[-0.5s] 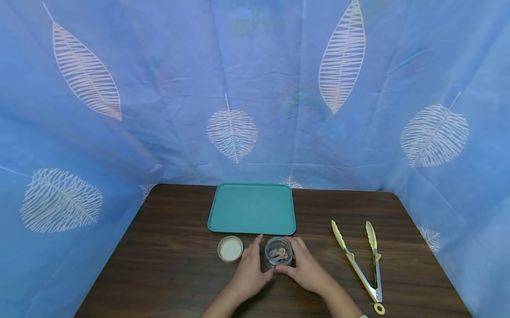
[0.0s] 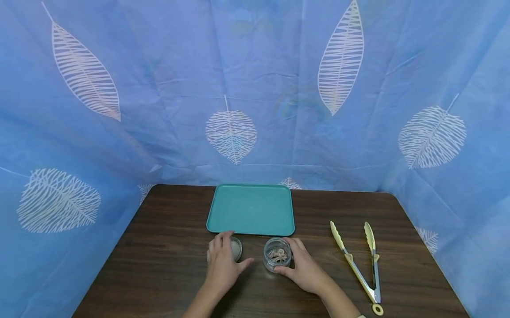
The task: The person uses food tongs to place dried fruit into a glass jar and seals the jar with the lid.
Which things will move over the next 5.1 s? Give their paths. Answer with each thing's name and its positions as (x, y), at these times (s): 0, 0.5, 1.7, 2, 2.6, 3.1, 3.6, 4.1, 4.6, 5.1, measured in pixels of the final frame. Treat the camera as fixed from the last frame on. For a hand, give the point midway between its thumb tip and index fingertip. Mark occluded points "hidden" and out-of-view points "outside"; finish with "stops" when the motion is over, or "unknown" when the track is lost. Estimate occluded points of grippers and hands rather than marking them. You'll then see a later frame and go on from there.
round cream jar lid: (233, 248) (231, 250) (243, 253) (248, 255) (254, 257) (262, 255) (267, 253) (269, 256) stops
left hand: (249, 246) (240, 250) (250, 253) (255, 255) (263, 254) (269, 248) (275, 247) (277, 252) (278, 263) (275, 251)

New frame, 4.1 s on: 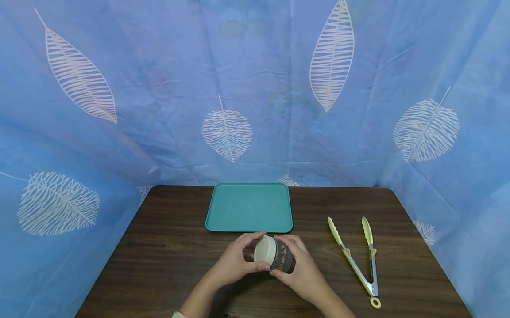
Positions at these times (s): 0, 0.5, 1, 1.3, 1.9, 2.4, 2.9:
round cream jar lid: (265, 252) (266, 255) (263, 253) (264, 255) (266, 263) (269, 249) (272, 247)
left hand: (274, 248) (275, 259) (272, 247) (276, 251) (276, 262) (275, 254) (275, 253)

